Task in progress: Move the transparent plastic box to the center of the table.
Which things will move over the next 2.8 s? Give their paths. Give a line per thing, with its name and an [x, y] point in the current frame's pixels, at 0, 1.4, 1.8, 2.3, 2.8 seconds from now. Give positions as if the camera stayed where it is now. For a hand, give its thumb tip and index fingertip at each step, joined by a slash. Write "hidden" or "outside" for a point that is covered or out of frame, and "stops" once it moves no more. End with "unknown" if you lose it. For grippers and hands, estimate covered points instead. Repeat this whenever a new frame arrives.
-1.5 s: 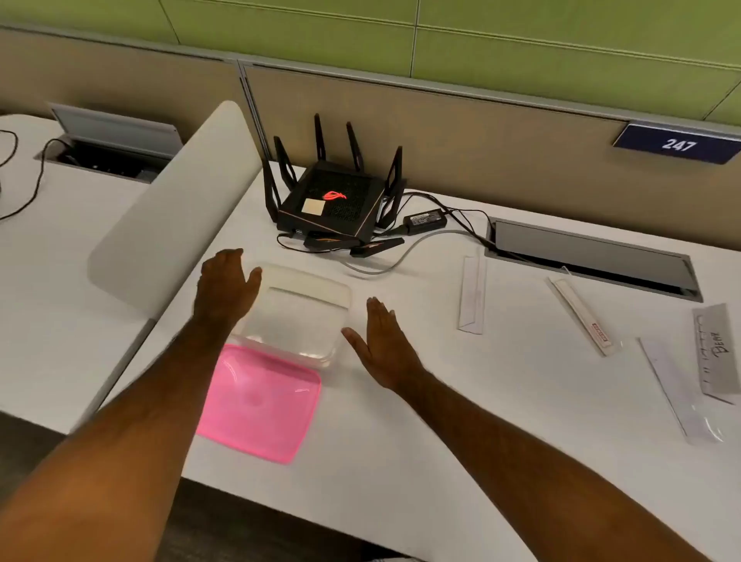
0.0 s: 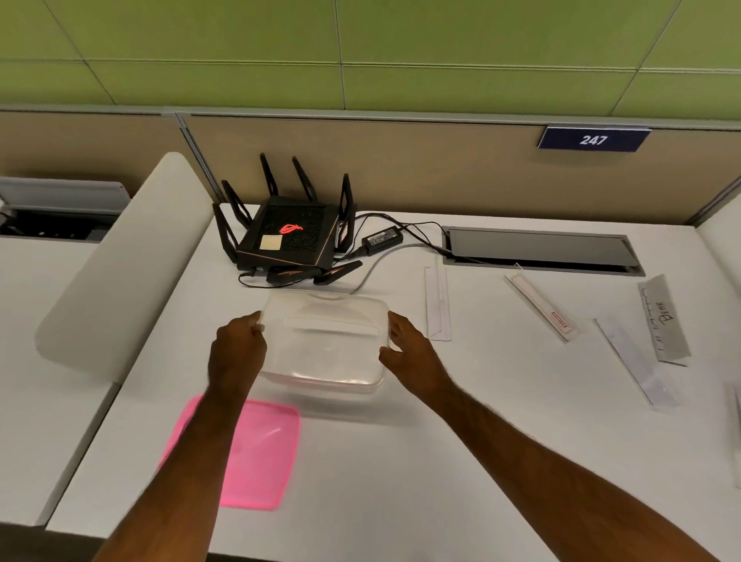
transparent plastic box: [323, 342] [515, 423] [512, 432] [506, 429] [506, 429]
left hand: [252, 327]/[256, 313] [459, 420]/[450, 394] [455, 425]/[447, 397] [452, 412]/[438, 391] [415, 351]/[423, 338]
right hand: [378, 354]/[384, 316] [589, 442]/[591, 393] [586, 449]/[594, 407] [577, 424]/[591, 392] [521, 359]/[527, 332]

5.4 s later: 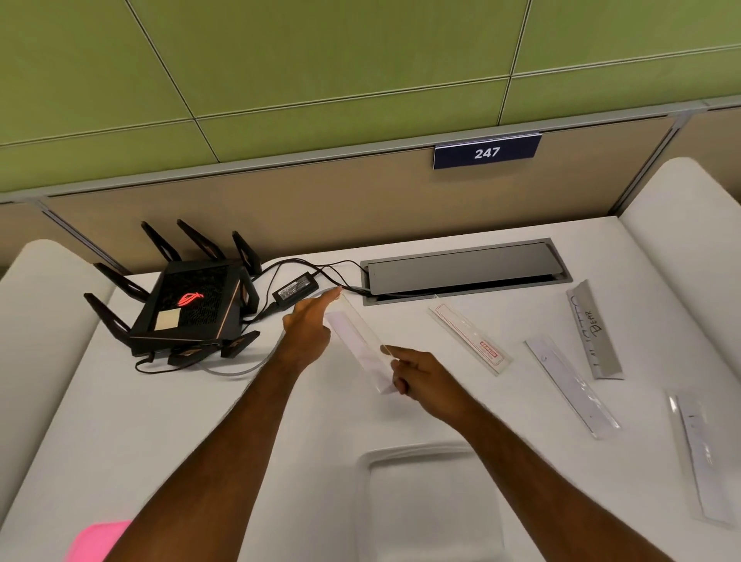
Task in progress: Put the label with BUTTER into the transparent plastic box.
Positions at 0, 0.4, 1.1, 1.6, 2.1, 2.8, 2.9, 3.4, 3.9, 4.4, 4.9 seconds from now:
BUTTER label: [361, 344] [372, 352] [379, 391] [395, 400] [409, 389] [419, 397] [423, 406] [439, 462] [438, 490] [435, 487] [429, 486]
left hand: [318, 328]/[337, 289] [333, 352]/[340, 307] [334, 392]/[334, 352] [346, 421]/[343, 381] [366, 425]/[354, 381] [375, 433]/[363, 389] [379, 444]/[367, 400] [394, 501]/[380, 460] [398, 519]/[380, 488] [393, 491]/[386, 485] [370, 494]/[373, 502]
right hand: [398, 364]/[382, 351] [423, 367]/[404, 360] [441, 396]/[419, 396] [474, 378]/[449, 385] [464, 408]/[466, 360] [475, 417]/[481, 371] [480, 426]/[484, 383] [497, 483]/[492, 437] [491, 501]/[486, 463] [509, 496]/[494, 485] [516, 482]/[496, 490]

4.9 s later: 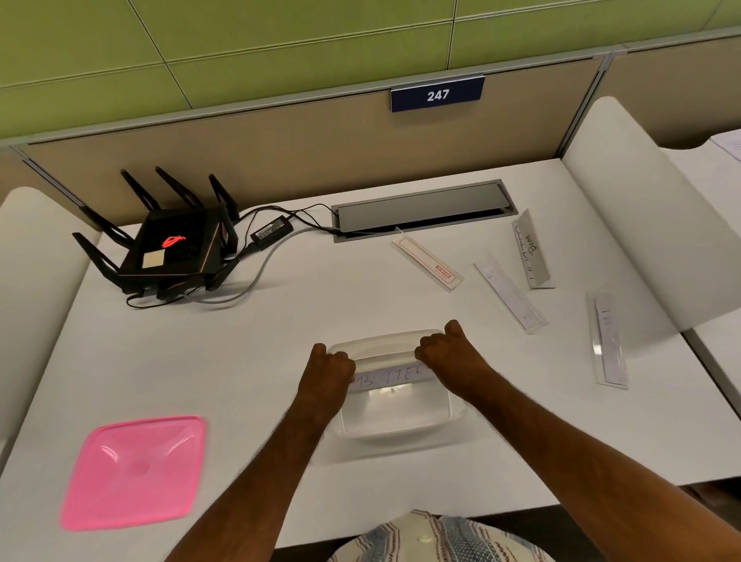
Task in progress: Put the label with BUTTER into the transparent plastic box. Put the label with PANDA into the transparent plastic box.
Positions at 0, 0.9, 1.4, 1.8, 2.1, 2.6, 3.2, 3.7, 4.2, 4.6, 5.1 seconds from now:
PANDA label: [427, 262] [427, 262] [427, 262] [427, 262] [427, 256] [422, 255] [413, 258] [400, 274] [390, 305] [384, 329] [376, 345]
left hand: [339, 386]/[340, 390] [369, 332]/[367, 324] [390, 268]/[379, 247] [401, 249]/[386, 225] [405, 251]/[392, 226] [404, 254]/[392, 226] [387, 264]/[378, 226] [368, 277]/[366, 241] [357, 308]/[352, 271] [346, 338]/[340, 300] [338, 366]/[327, 327]
right hand: [459, 365]/[441, 371] [420, 329]/[427, 331] [454, 293]/[464, 284] [450, 283]/[462, 274] [447, 279]/[457, 273] [452, 270]/[453, 274] [456, 267]/[448, 274] [454, 275]/[443, 286] [445, 307]/[447, 316] [441, 317]/[432, 321] [434, 332]/[428, 325]

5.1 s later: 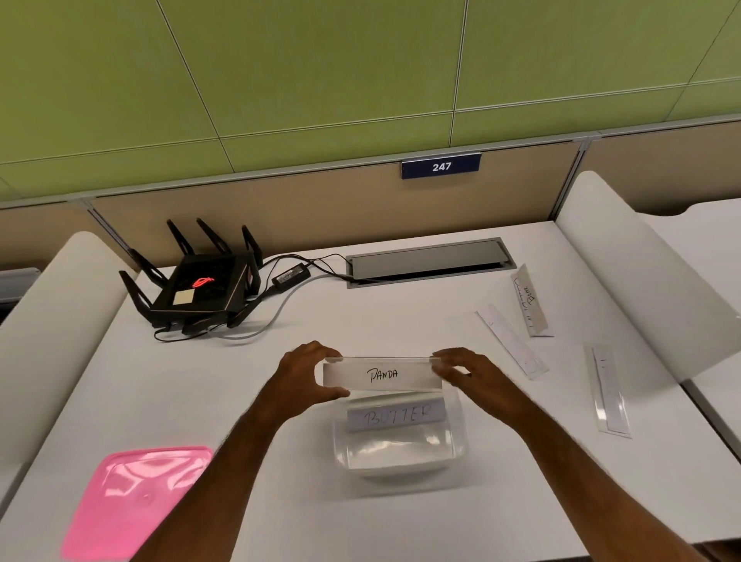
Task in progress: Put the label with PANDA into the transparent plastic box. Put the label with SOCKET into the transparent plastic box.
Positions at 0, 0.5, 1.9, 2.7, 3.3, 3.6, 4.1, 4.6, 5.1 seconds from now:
PANDA label: [383, 374] [385, 384] [401, 436] [399, 448] stops
left hand: [348, 394]/[340, 358] [352, 408]/[340, 372] [363, 451]/[353, 429] [352, 450]/[350, 443] [353, 468]/[358, 443] [382, 414]/[381, 406] [452, 355]/[450, 333] [492, 328]/[477, 302] [493, 322]/[482, 294]
right hand: [436, 362]/[432, 359] [431, 396]/[429, 358] [448, 440]/[444, 416] [472, 458]/[461, 442] [468, 445]/[459, 440] [438, 406]/[439, 400] [508, 357]/[507, 363] [544, 351]/[548, 351] [534, 357]/[538, 357]

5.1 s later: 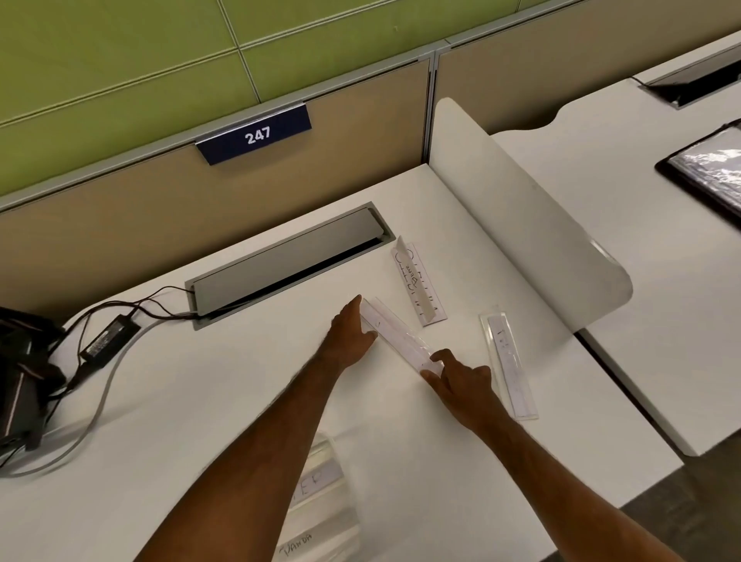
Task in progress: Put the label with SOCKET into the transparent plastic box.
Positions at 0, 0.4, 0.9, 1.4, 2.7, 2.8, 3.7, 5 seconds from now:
SOCKET label: [399, 338] [395, 337] [377, 351] [335, 374] [225, 480] [224, 490] [234, 520] [261, 557]
left hand: [375, 332]/[357, 297] [371, 334]/[357, 301] [351, 351]/[335, 306] [302, 384]/[280, 332] [165, 507]/[136, 464] [165, 521]/[136, 474] outside/[158, 519] outside/[191, 561]
right hand: [426, 368]/[433, 359] [428, 364]/[429, 358] [420, 370]/[420, 373] [384, 384]/[370, 399] [294, 444]/[280, 455] [294, 447]/[279, 460] [292, 535]/[283, 469] [331, 548]/[320, 496]

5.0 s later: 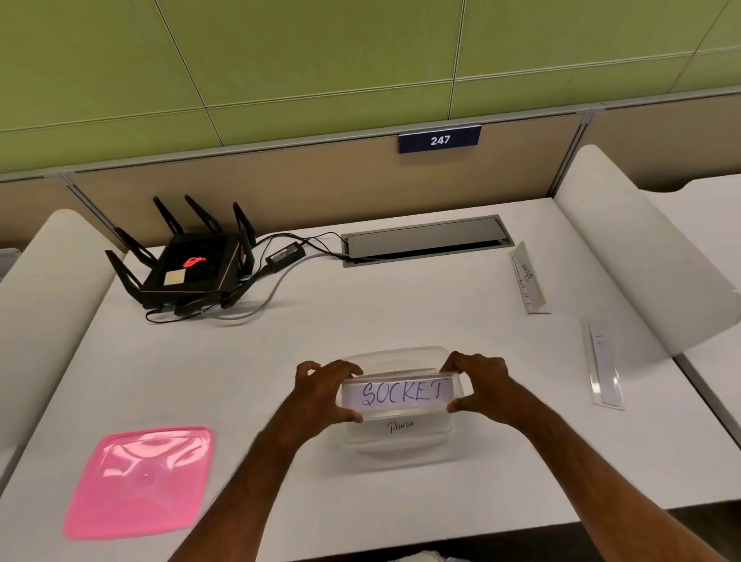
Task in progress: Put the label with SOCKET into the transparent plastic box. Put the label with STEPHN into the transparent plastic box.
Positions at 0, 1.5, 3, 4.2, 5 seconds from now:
SOCKET label: [401, 393] [399, 424] [419, 406] hidden hidden
folded label reading DEAR: [529, 278] [529, 278] [529, 278] [527, 274] [505, 258]
left hand: [363, 419]/[357, 375] [352, 443]/[343, 437] [489, 280]/[484, 266] [509, 258]/[519, 235] [470, 247]/[489, 218]
right hand: [446, 411]/[445, 375] [474, 427]/[463, 424] [527, 311]/[536, 301] [535, 295]/[536, 292] [533, 272]/[520, 265]

